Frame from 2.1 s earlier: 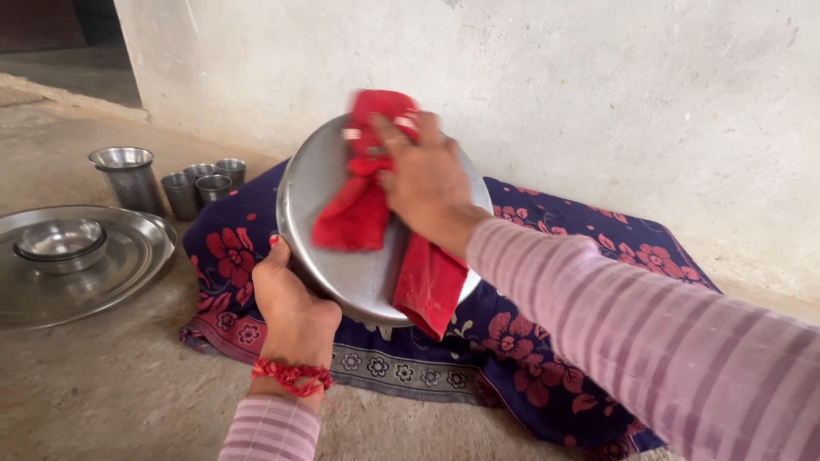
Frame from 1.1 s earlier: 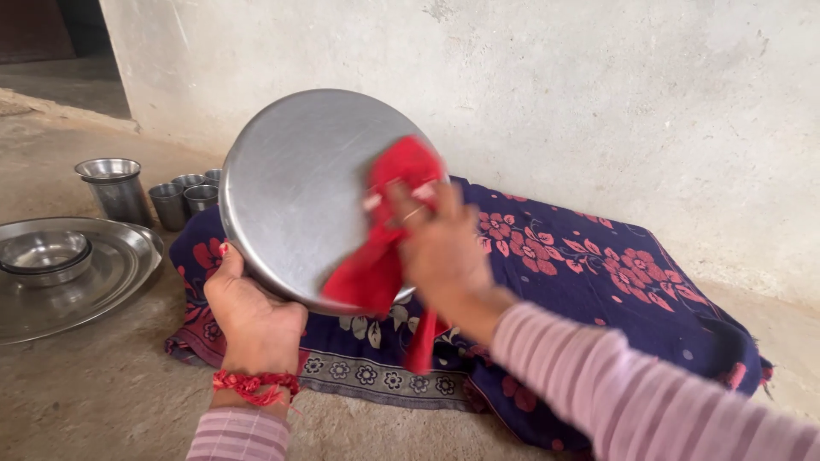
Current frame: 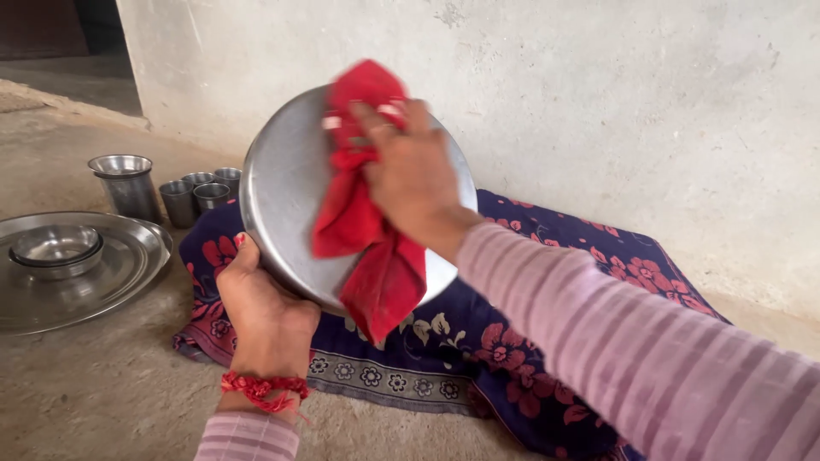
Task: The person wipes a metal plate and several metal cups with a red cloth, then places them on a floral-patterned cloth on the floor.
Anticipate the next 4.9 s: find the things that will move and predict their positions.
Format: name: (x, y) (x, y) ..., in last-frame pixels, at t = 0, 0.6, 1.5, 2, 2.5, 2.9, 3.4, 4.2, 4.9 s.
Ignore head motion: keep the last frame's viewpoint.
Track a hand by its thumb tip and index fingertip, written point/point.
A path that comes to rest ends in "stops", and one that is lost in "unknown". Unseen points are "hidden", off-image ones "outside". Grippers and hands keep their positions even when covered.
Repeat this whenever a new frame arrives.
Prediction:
round steel plate with raised rim: (357, 204) (361, 214) (342, 183) (351, 193) (321, 203) (372, 271) (351, 271) (298, 168) (357, 273)
red wiping cloth: (368, 205) (331, 229) (402, 158) (417, 176) (394, 191) (358, 282) (321, 264) (431, 158) (366, 277)
left hand: (240, 231)/(275, 205) (245, 221)/(273, 204) (214, 230)/(239, 203) (215, 233)/(254, 198) (170, 207)/(194, 190) (283, 181)/(288, 221) (141, 200)/(202, 228) (138, 243)/(172, 234) (285, 187)/(299, 248)
right hand: (377, 172)/(358, 102) (324, 236)/(308, 144) (413, 108)/(426, 102) (430, 137)/(428, 84) (410, 175)/(394, 85) (363, 287)/(333, 200) (323, 270)/(290, 178) (452, 138)/(428, 85) (362, 276)/(336, 194)

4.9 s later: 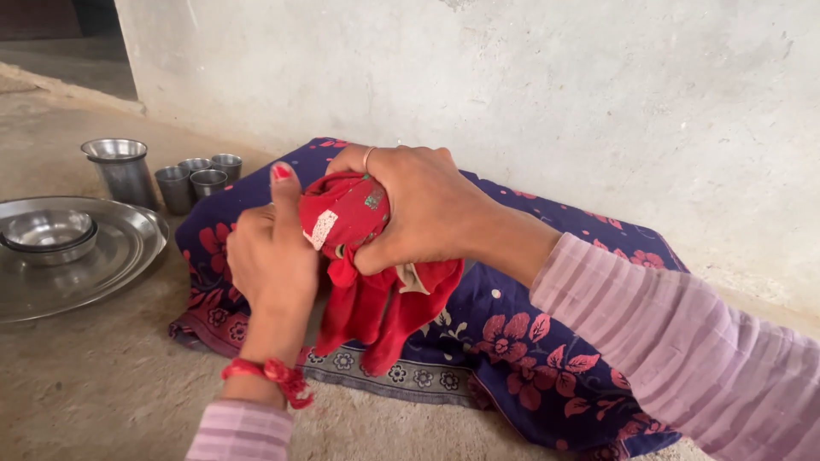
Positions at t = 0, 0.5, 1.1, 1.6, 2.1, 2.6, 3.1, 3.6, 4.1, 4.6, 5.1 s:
round steel plate with raised rim: (359, 262) (362, 205) (287, 117) (451, 242) (552, 208) (586, 221) (573, 236) (567, 242) (579, 238) stops
red wiping cloth: (369, 266) (410, 173) (389, 345) (385, 371) (385, 371) (385, 371) hidden hidden hidden hidden hidden
left hand: (286, 173)/(301, 236) (181, 191)/(244, 214) (139, 209)/(198, 151) (361, 186)/(345, 254) (481, 195)/(474, 196) (536, 206)/(531, 203) (532, 222)/(522, 211) (521, 230)/(511, 225) (565, 272)/(531, 233) (566, 272)/(530, 232) (572, 271)/(534, 254)
right hand: (364, 265)/(338, 180) (426, 148)/(385, 83) (404, 344)/(389, 302) (571, 195)/(505, 237) (675, 230)/(639, 220) (671, 255)/(665, 249) (640, 273)/(639, 271) (635, 270)/(634, 268) (624, 286)/(645, 252) (606, 285)/(649, 256) (610, 287)/(652, 264)

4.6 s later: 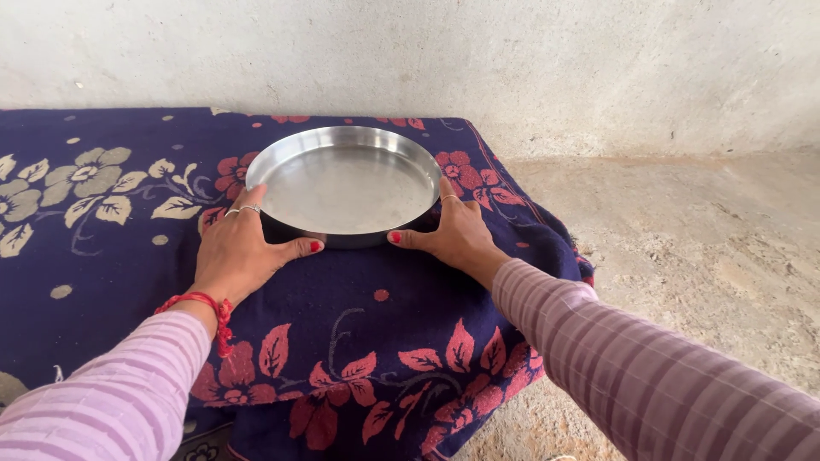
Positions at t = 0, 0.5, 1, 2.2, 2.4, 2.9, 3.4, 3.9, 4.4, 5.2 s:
left hand: (327, 248)/(266, 199) (332, 245)/(285, 231) (334, 237)/(264, 182) (336, 240)/(252, 183) (337, 241)/(251, 183) (306, 215)/(251, 181) (281, 211)/(244, 182) (268, 207)/(235, 180) stops
right hand: (389, 244)/(445, 177) (394, 247)/(449, 189) (390, 251)/(429, 226) (385, 250)/(431, 185) (385, 248)/(431, 186) (389, 245)/(430, 190) (384, 247)/(423, 187) (380, 243)/(422, 190) stops

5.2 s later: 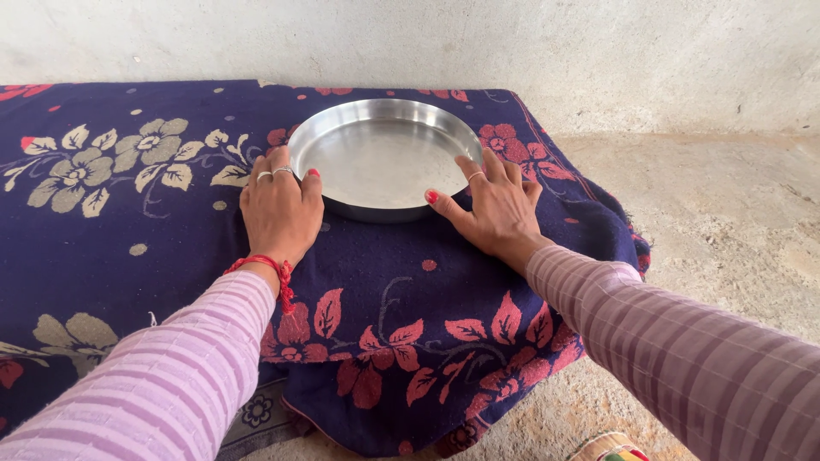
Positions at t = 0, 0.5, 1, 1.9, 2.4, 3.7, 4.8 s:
left hand: (311, 175)/(283, 152) (315, 175)/(287, 164) (313, 171)/(290, 165) (316, 180)/(293, 165) (76, 229)/(41, 199) outside/(54, 441) unknown
right hand: (429, 201)/(463, 161) (428, 209)/(465, 187) (423, 210)/(459, 196) (421, 215)/(447, 192) (384, 206)/(405, 178) outside/(42, 408) unknown

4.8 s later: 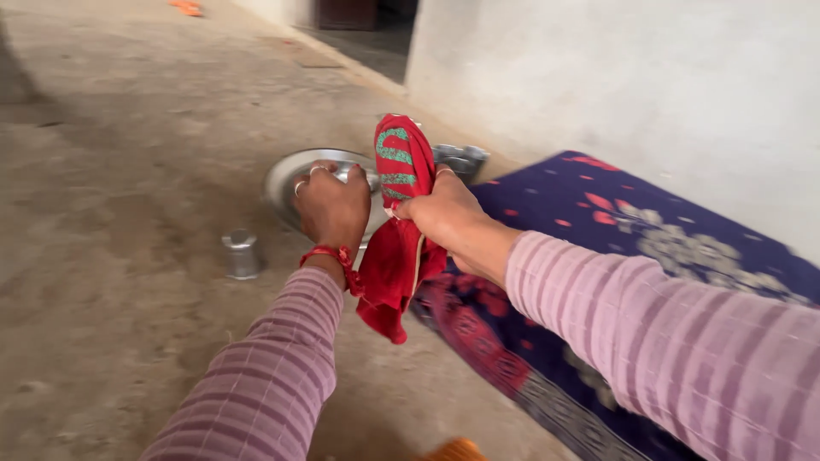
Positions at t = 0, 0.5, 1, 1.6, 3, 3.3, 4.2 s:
red wiping cloth: (400, 228) (324, 244) (336, 248) (556, 143) (799, 334) (750, 340) (753, 338)
small steel cup: (241, 254) hidden hidden (493, 131) (716, 231) (666, 241) (640, 238)
left hand: (355, 167)/(332, 167) (266, 207)/(239, 199) (271, 238)/(252, 216) (460, 136)/(457, 155) (646, 196)/(663, 200) (611, 205)/(642, 216) (609, 193)/(597, 216)
right hand: (397, 210)/(413, 179) (326, 229)/(341, 205) (342, 237)/(360, 212) (539, 155)/(553, 124) (731, 262)/(673, 201) (692, 273)/(671, 203) (679, 232)/(673, 220)

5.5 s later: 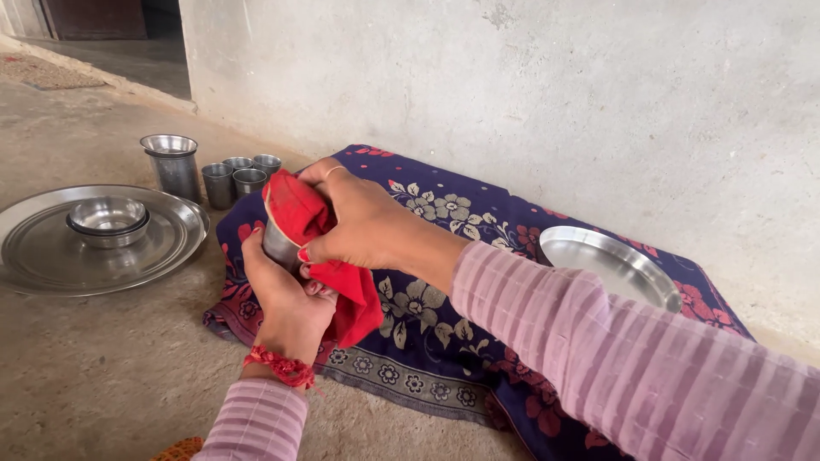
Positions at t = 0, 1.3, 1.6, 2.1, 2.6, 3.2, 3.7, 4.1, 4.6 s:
red wiping cloth: (327, 256) (342, 276) (364, 259) (380, 285) (372, 249) (381, 272) (390, 278) (397, 221) (346, 267)
small steel cup: (283, 238) (317, 231) (336, 229) (352, 230) (338, 240) (344, 227) (331, 212) (336, 205) (328, 225)
left hand: (257, 226)/(297, 225) (290, 208)/(320, 225) (318, 210)/(337, 215) (357, 245)/(347, 209) (311, 209)/(350, 248) (320, 207)/(348, 218) (343, 240)/(327, 194) (326, 220)/(312, 205) (302, 213)/(307, 212)
right hand: (307, 254)/(308, 181) (340, 249)/(314, 213) (357, 223)/(347, 217) (366, 210)/(366, 210) (367, 252)/(352, 218) (380, 243)/(357, 223) (413, 182)/(404, 183) (396, 145)/(390, 132) (329, 221)/(320, 192)

